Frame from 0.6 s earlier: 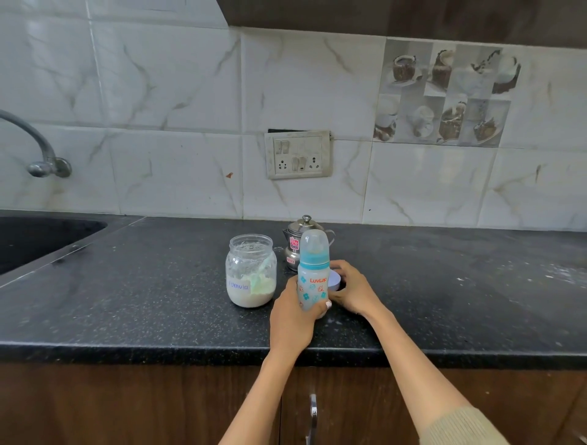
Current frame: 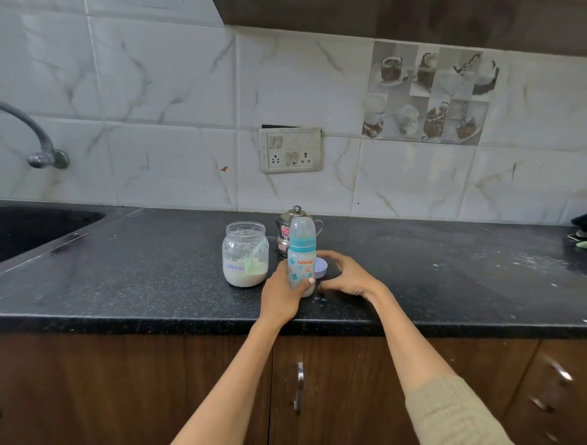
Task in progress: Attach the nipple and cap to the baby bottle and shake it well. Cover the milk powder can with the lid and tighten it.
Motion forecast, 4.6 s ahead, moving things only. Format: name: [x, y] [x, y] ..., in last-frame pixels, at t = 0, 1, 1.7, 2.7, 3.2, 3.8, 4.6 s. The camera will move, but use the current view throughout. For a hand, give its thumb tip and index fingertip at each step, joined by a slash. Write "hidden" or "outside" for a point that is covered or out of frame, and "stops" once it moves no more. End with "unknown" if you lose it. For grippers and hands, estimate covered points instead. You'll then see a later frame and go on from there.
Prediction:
baby bottle with teal collar: [302, 257] [356, 236] [351, 231] stops
lavender jar lid: [319, 267] [319, 267] [319, 267] [286, 229] [240, 223] [244, 229] [245, 229]
left hand: [310, 276]/[296, 258] [328, 294]/[307, 262] [324, 280]/[307, 258] [271, 263]/[232, 248] stops
right hand: [316, 286]/[315, 252] [346, 255]/[355, 242] [321, 264]/[345, 252] [279, 254]/[284, 196] [247, 247]/[225, 220] [207, 230]/[248, 223] [221, 211]/[264, 220]

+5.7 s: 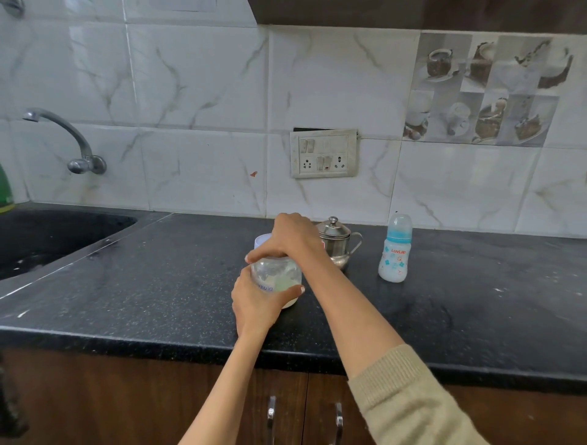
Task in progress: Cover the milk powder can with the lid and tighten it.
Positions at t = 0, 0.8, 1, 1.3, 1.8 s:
lavender jar lid: [271, 244] [276, 245] [272, 242] [262, 230] [256, 222]
clear milk powder jar: [277, 274] [275, 276] [272, 270] [263, 257] [256, 247]
left hand: [300, 285]/[258, 264] [239, 268]/[240, 257] [251, 273]/[260, 259] [245, 258]/[250, 246] [239, 250]/[243, 239]
right hand: [247, 255]/[279, 242] [275, 296]/[300, 269] [271, 290]/[290, 269] [264, 274]/[279, 258] [261, 263]/[272, 249]

